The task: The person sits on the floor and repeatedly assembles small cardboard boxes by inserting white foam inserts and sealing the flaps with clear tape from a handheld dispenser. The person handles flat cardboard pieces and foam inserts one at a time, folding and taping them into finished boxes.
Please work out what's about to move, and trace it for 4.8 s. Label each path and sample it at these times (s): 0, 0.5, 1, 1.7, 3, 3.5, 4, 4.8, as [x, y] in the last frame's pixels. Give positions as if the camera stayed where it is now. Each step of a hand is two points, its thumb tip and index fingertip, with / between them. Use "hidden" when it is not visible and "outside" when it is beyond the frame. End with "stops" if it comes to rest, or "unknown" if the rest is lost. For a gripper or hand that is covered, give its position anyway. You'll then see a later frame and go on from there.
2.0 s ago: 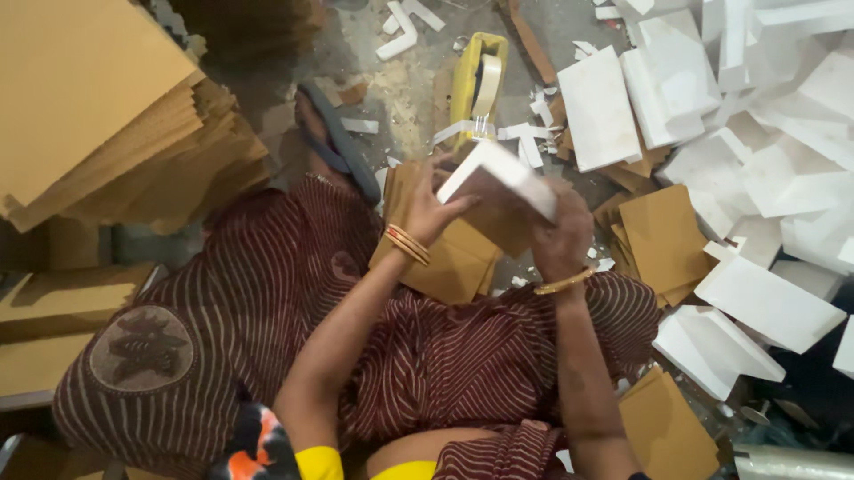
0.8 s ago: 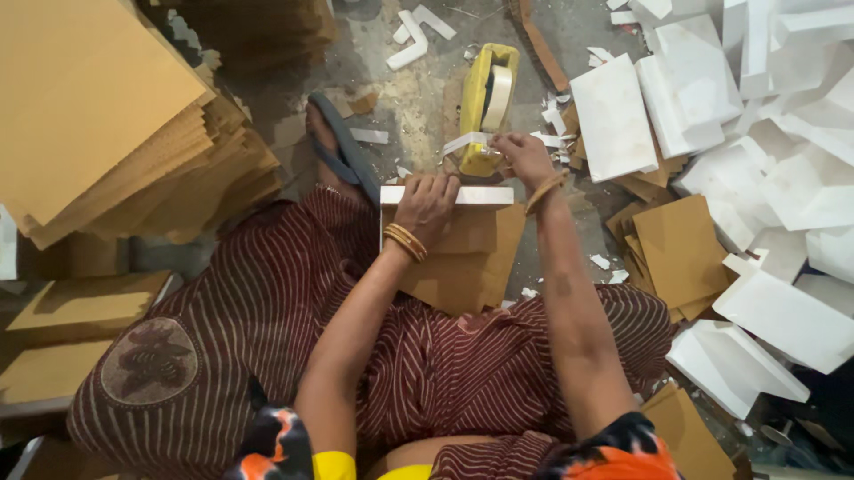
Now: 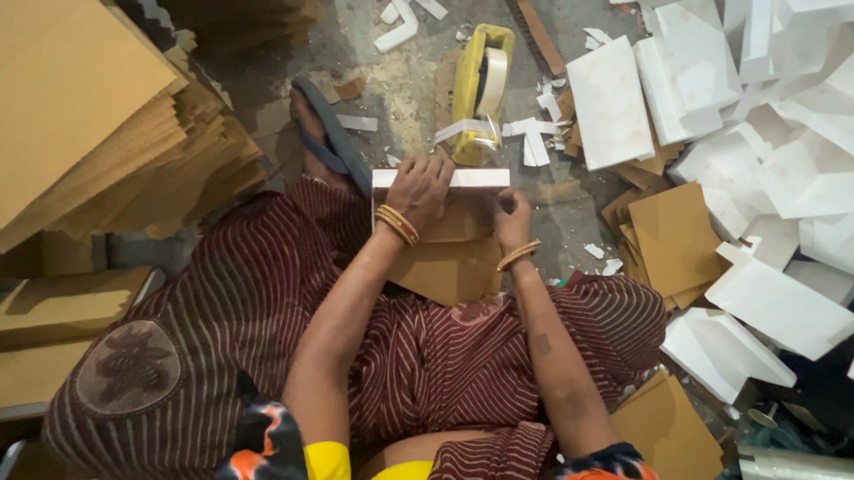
white foam corner with cardboard cover: [451, 201] [450, 201] [453, 209] [468, 223] [512, 213] [513, 208] [506, 212] [495, 213]
left hand: [442, 191]/[447, 162] [442, 186]/[450, 162] [446, 191]/[451, 174] [438, 199]/[449, 183] [463, 199]/[466, 175] [471, 202]/[463, 178] [461, 207]/[462, 173] [445, 202]/[452, 180]
right hand: [491, 200]/[496, 197] [506, 161]/[496, 161] [490, 174]/[485, 170] [511, 231]/[516, 203] [473, 217]/[468, 210] [481, 217]/[490, 215] [489, 156]/[492, 161] [472, 172]/[479, 168]

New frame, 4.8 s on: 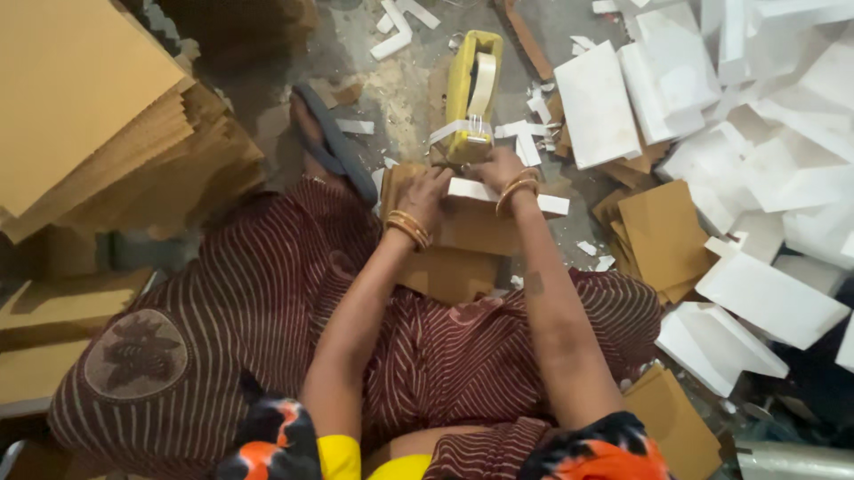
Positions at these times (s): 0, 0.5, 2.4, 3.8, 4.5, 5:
white L-shaped foam insert: [598, 104] [598, 104] [598, 104] [456, 224] [451, 268] [456, 214]
brown cardboard sheet: hidden hidden [454, 227] [454, 227] [454, 227] [462, 256]
left hand: [444, 203]/[451, 181] [450, 210]/[447, 193] [450, 211]/[444, 188] [421, 189]/[420, 176] [431, 193]/[432, 168] [449, 207]/[441, 178]
right hand: [471, 173]/[478, 170] [478, 195]/[486, 192] [627, 153]/[622, 146] [472, 294]/[484, 240] [453, 323]/[450, 276] [436, 259]/[441, 221]

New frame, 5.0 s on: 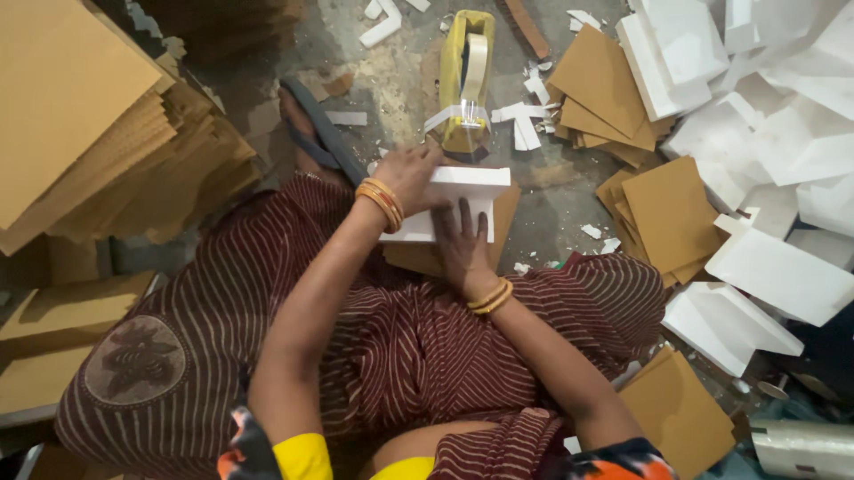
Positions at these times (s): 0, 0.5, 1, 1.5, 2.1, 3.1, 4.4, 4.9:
white L-shaped foam insert: [451, 200] [449, 198] [457, 200] [463, 201] [465, 197] [401, 184] [453, 178] [452, 182]
small creased brown cardboard sheet: [670, 215] [670, 215] [670, 215] [673, 212] [678, 202] [484, 225] [449, 220] [447, 211]
left hand: [443, 194]/[433, 164] [444, 193]/[442, 169] [458, 197]/[453, 166] [459, 196]/[457, 167] [457, 194]/[454, 167] [451, 180]/[453, 166] [437, 181]/[443, 160] [440, 186]/[443, 170]
right hand: [435, 248]/[437, 209] [433, 250]/[433, 213] [636, 202]/[662, 184] [662, 228]/[724, 200] [695, 222]/[704, 212] [497, 260]/[497, 232] [426, 250]/[426, 215] [475, 216]/[471, 214]

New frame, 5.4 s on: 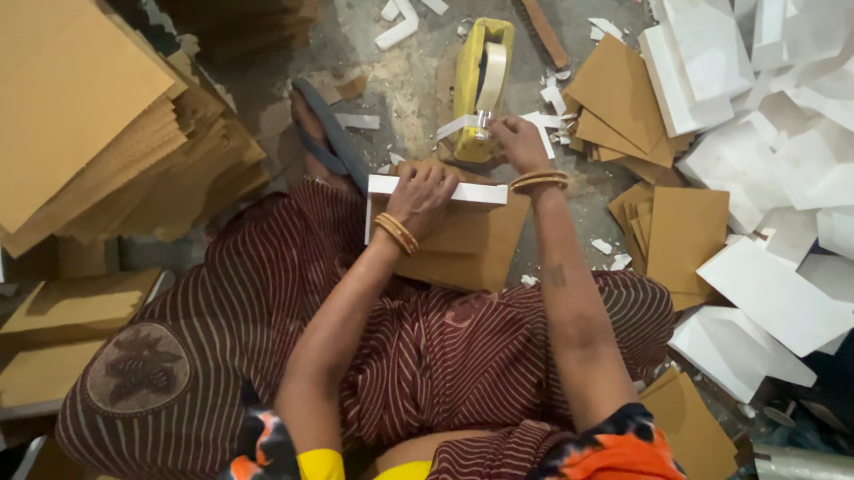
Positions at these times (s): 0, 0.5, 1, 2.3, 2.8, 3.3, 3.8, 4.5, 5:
white L-shaped foam insert: [456, 193] [456, 187] [458, 185] [460, 193] [466, 191] [474, 191] [477, 181] [512, 185] [510, 183]
small creased brown cardboard sheet: [447, 224] [451, 223] [452, 222] [454, 225] [458, 223] [469, 227] [468, 217] [515, 222] [494, 219]
brown cardboard sheet: [451, 173] hidden hidden [451, 169] [476, 175] hidden hidden hidden hidden
left hand: [444, 197]/[447, 181] [447, 189]/[449, 177] [445, 191]/[449, 172] [450, 200]/[456, 182] [446, 193]/[456, 175] [446, 193]/[452, 171] [449, 187]/[463, 164] [472, 193]/[466, 168] [465, 194]/[464, 171]
right hand: [491, 125]/[489, 132] [495, 209]/[491, 210] [492, 207]/[496, 208] [490, 186]/[484, 171] [504, 210]/[508, 183] [551, 158]/[542, 139] [493, 177]/[490, 177] [466, 209]/[462, 204] [499, 159]/[500, 155]

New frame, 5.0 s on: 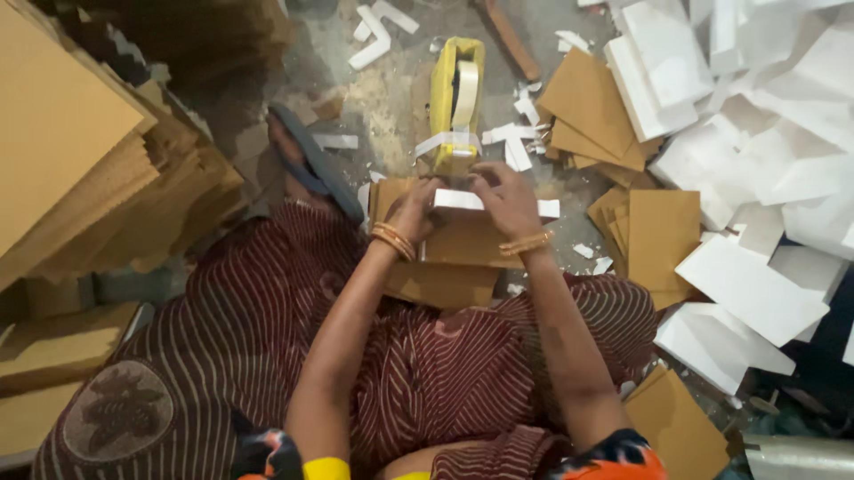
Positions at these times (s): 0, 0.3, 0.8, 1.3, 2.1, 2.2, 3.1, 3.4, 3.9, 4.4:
white L-shaped foam insert: [487, 204] [488, 207] [484, 212] [481, 214] [526, 171] [505, 183] [431, 214] [431, 201] stops
small creased brown cardboard sheet: [474, 240] [473, 239] [466, 243] [466, 246] [529, 217] [507, 222] [430, 245] stops
left hand: [444, 217]/[442, 194] [443, 220]/[439, 193] [433, 221]/[435, 195] [438, 224]/[427, 206] [483, 225]/[466, 179] [461, 224]/[459, 190] [418, 232]/[419, 203] [420, 217]/[418, 198] [425, 220]/[418, 202] [416, 209]/[418, 197]
right hand: [475, 182]/[475, 177] [458, 167]/[454, 178] [446, 188]/[458, 187] [460, 198]/[469, 187] [536, 224]/[541, 216] [503, 242]/[507, 224] [465, 161]/[463, 162] [468, 231]/[464, 227] [473, 221]/[476, 211] [458, 178]/[451, 179]

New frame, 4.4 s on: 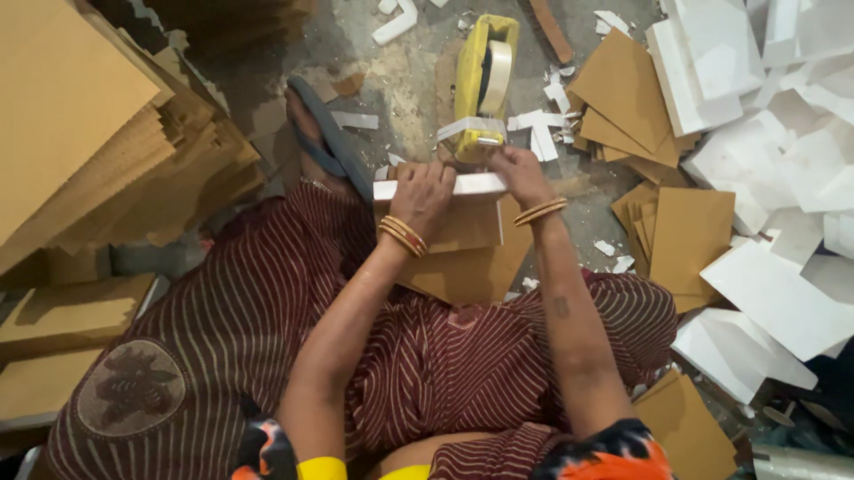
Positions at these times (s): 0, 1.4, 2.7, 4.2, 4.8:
white L-shaped foam insert: [456, 185] [489, 208] [506, 200] [606, 181] hidden
small creased brown cardboard sheet: [456, 221] [477, 244] [488, 236] [604, 200] hidden
left hand: [443, 188]/[445, 176] [428, 204]/[437, 182] [451, 210]/[460, 184] [455, 203]/[452, 184] [468, 227]/[473, 198]
right hand: [487, 158]/[479, 159] [518, 140]/[512, 133] [499, 179]/[503, 184] [618, 230]/[637, 212] [424, 289]/[410, 241]

